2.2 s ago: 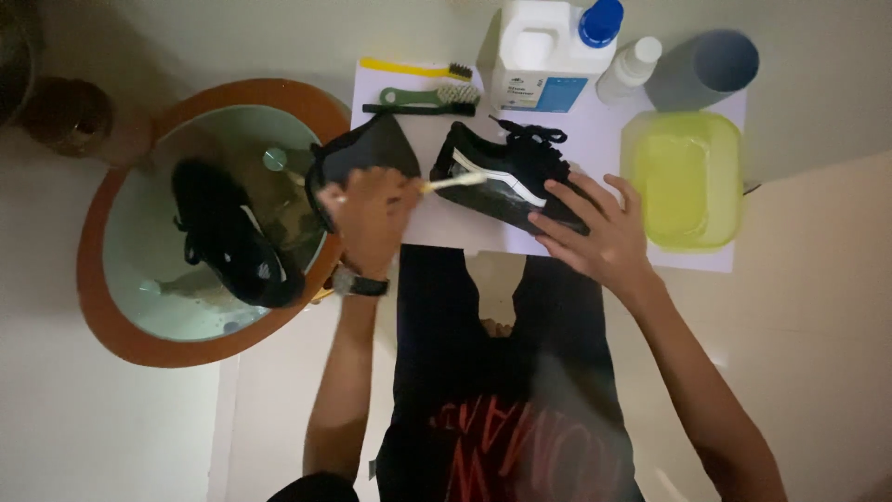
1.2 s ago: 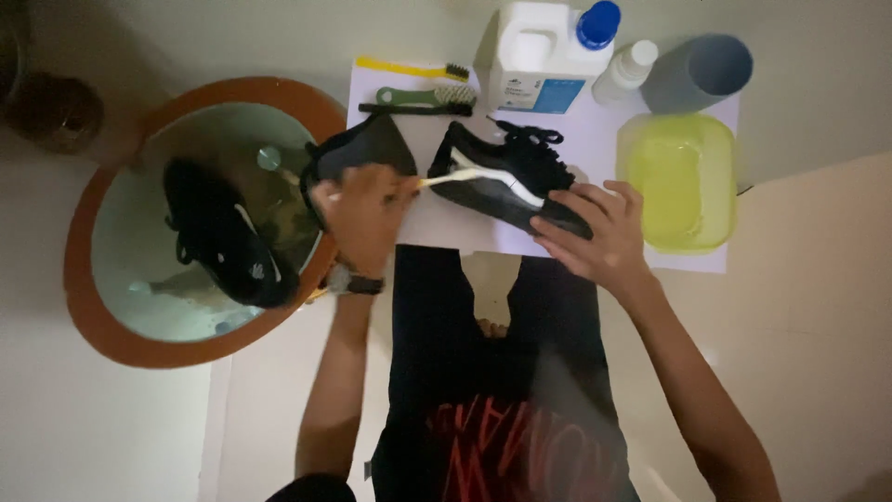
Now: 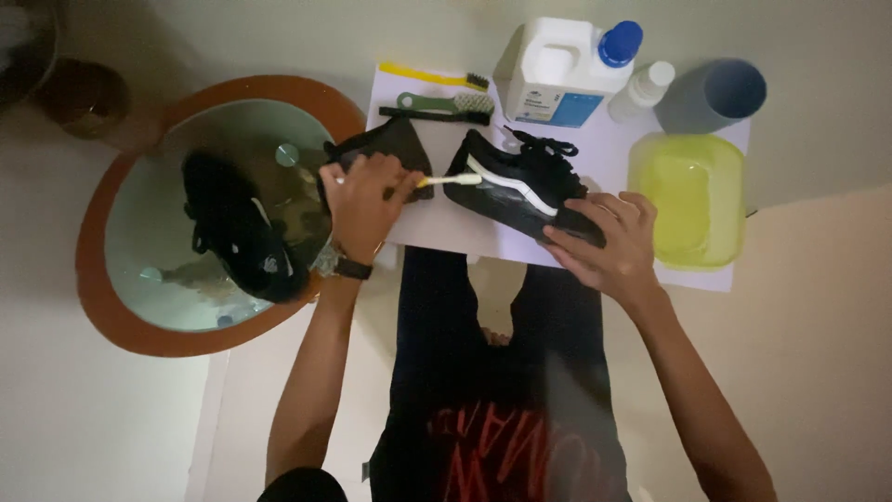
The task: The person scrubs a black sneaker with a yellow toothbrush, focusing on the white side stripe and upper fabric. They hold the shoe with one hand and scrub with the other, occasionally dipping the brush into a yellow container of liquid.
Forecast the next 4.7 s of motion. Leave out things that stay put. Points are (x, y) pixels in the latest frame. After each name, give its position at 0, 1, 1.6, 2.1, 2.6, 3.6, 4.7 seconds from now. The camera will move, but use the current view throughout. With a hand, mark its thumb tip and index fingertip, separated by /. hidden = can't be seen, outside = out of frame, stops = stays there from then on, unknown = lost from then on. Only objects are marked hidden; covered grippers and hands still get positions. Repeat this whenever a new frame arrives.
yellow and white toothbrush: (425, 181) (420, 168) (500, 200) (514, 187) (480, 165) (678, 186) (512, 180)
black sneaker with white stripe: (521, 190) (520, 189) (530, 186) (539, 198) (532, 198) (558, 204) (547, 201)
left hand: (425, 174)/(397, 183) (417, 155)/(395, 168) (505, 191)/(480, 198) (528, 177)/(495, 176) (487, 153)/(458, 152) (688, 166)/(673, 161) (516, 168)/(491, 171)
right hand: (547, 241)/(548, 237) (548, 245)/(546, 239) (549, 244)/(548, 237) (550, 245)/(562, 227) (552, 252)/(557, 236) (609, 255)/(610, 255) (588, 260)/(592, 233)

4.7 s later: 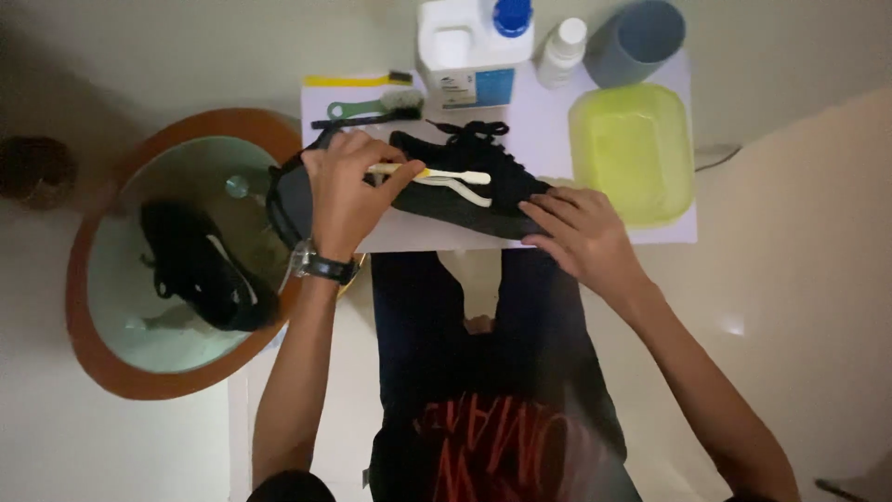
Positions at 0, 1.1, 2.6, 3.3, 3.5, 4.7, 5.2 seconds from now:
yellow and white toothbrush: (424, 173) (437, 177) (413, 172) (391, 168) (437, 177) (421, 181) (401, 172)
left hand: (423, 161)/(403, 168) (453, 167)/(425, 164) (425, 163)/(403, 159) (393, 160)/(369, 158) (443, 161)/(414, 160) (304, 132)/(343, 135) (418, 166)/(386, 162)

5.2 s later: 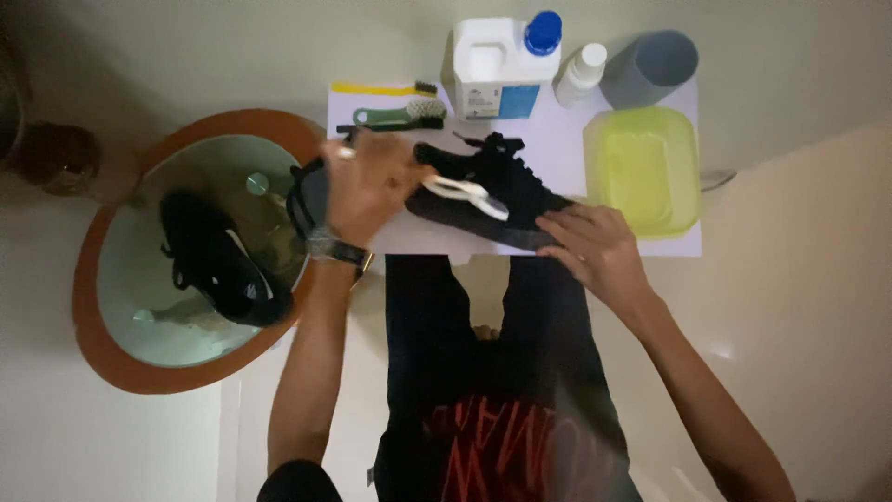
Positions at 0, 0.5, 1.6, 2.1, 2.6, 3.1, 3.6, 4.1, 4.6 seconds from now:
yellow and white toothbrush: (428, 179) (454, 214) (435, 215) (409, 202) (426, 204) (366, 187) (622, 164) (629, 165) (592, 161)
black sneaker with white stripe: (488, 194) (488, 193) (486, 191) (486, 187) (483, 184) (484, 179) (479, 216) (493, 212) (472, 213)
left hand: (444, 173)/(414, 168) (440, 199)/(418, 200) (431, 215)/(402, 237) (405, 199)/(387, 230) (412, 193)/(390, 227) (378, 181)/(349, 205) (603, 166)/(605, 157) (619, 154)/(615, 153) (573, 164)/(579, 155)
right hand: (537, 249)/(537, 225) (540, 245)/(538, 219) (543, 241)/(541, 216) (543, 235)/(543, 211) (547, 231)/(544, 208) (546, 226)/(545, 198) (535, 262)/(538, 247) (594, 253)/(586, 242) (522, 277)/(521, 215)

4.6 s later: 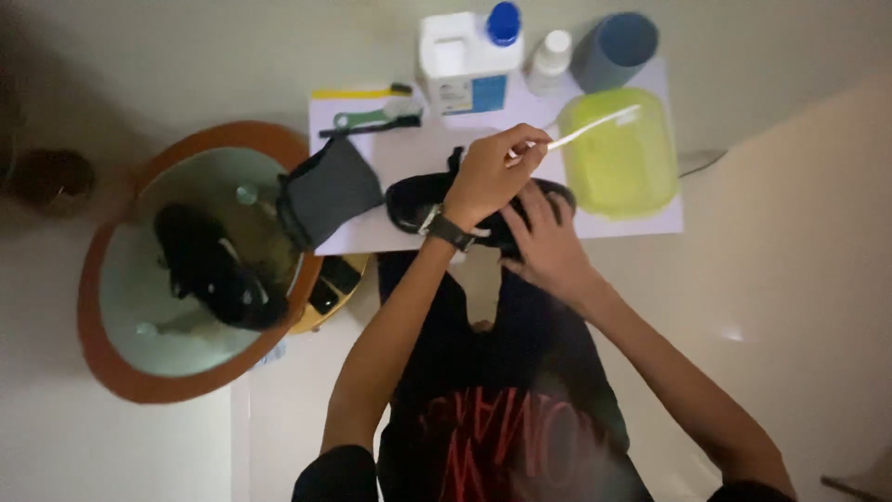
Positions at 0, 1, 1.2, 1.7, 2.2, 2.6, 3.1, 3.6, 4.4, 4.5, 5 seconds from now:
yellow and white toothbrush: (560, 142) (378, 203) (403, 211) (418, 207) (383, 195) (406, 204) (404, 198) (415, 194) (435, 202) (390, 188) (429, 197)
black sneaker with white stripe: (453, 204) (463, 183) (464, 180) (452, 180) (453, 173) (450, 175) (450, 172) stops
left hand: (542, 147)/(549, 138) (367, 207)/(368, 201) (397, 214)/(390, 209) (408, 211)/(392, 219) (374, 209)/(375, 230) (402, 207)/(391, 219) (399, 201)/(388, 223) (407, 195)/(388, 214) (421, 202)/(403, 223) (382, 196)/(373, 217) (409, 200)/(401, 213)
right hand: (507, 263)/(499, 202) (425, 154)/(432, 168) (427, 146)/(434, 167) (420, 145)/(411, 153) (427, 152)/(420, 150) (420, 148)/(419, 153) (421, 143)/(416, 146) stops

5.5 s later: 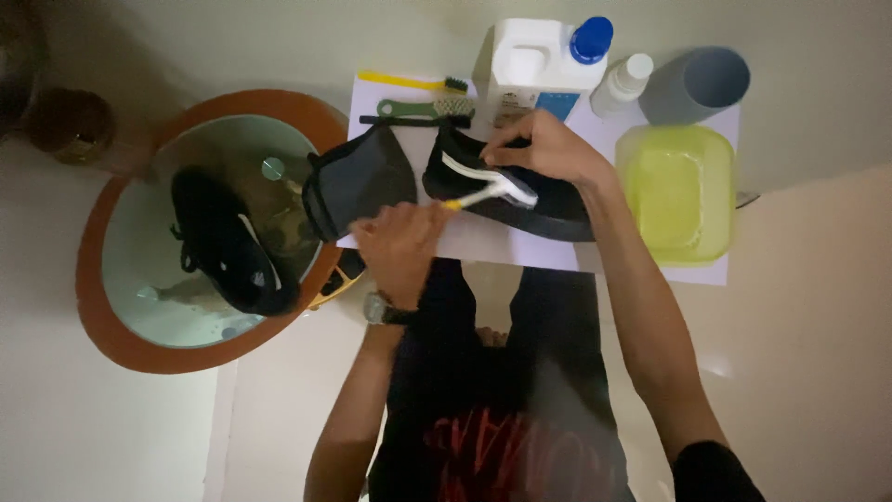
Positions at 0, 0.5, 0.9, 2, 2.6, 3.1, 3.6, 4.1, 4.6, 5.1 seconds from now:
yellow and white toothbrush: (453, 205) (455, 195) (468, 212) (416, 189) (433, 201) (451, 208) (422, 178) (428, 186) (434, 175) (455, 173)
black sneaker with white stripe: (510, 188) (512, 189) (510, 188) (507, 187) (512, 187) (510, 188) (511, 179) (510, 182) (517, 188) (510, 221)
left hand: (457, 210)/(441, 215) (449, 203)/(433, 216) (457, 210)/(437, 237) (412, 194)/(400, 215) (423, 202)/(412, 229) (444, 209)/(424, 234) (420, 192)/(406, 216) (410, 188)/(405, 212) (420, 171)/(410, 203) (452, 171)/(444, 165)
right hand: (484, 154)/(480, 156) (486, 152)/(481, 158) (487, 149)/(476, 159) (488, 149)/(485, 152) (494, 147)/(490, 153) (488, 148)/(483, 153) (489, 145)/(486, 153) (489, 146)/(487, 151) (495, 147)/(492, 153) (471, 214)/(477, 213)

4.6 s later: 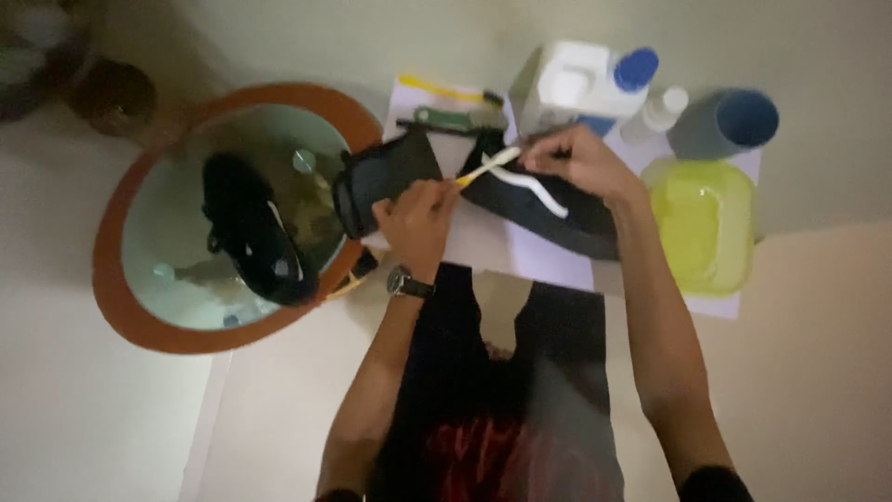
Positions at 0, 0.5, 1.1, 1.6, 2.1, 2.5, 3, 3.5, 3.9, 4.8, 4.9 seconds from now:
yellow and white toothbrush: (464, 180) (490, 179) (678, 218) (669, 204) (444, 196) (428, 180) (469, 202) (473, 189) (459, 174) (472, 189) (494, 203)
black sneaker with white stripe: (544, 199) (535, 231) (536, 222) (534, 228) (534, 231) (539, 217) (537, 210) (540, 203) (541, 196) stops
left hand: (451, 175)/(437, 204) (488, 176)/(480, 171) (658, 220)/(667, 210) (655, 199)/(662, 194) (433, 198)/(437, 196) (419, 180)/(415, 181) (443, 191)/(442, 201) (447, 183)/(440, 194) (454, 176)/(442, 176) (469, 200)/(464, 194) (481, 210)/(475, 202)
right hand: (526, 158)/(521, 163) (498, 221)/(504, 220) (596, 292)/(600, 304) (598, 279)/(597, 257) (504, 235)/(507, 217) (528, 191)/(522, 191) (533, 176)/(528, 182) (539, 161)/(536, 166) (535, 158)/(538, 167) (549, 149)/(549, 118) (549, 148)/(550, 117)

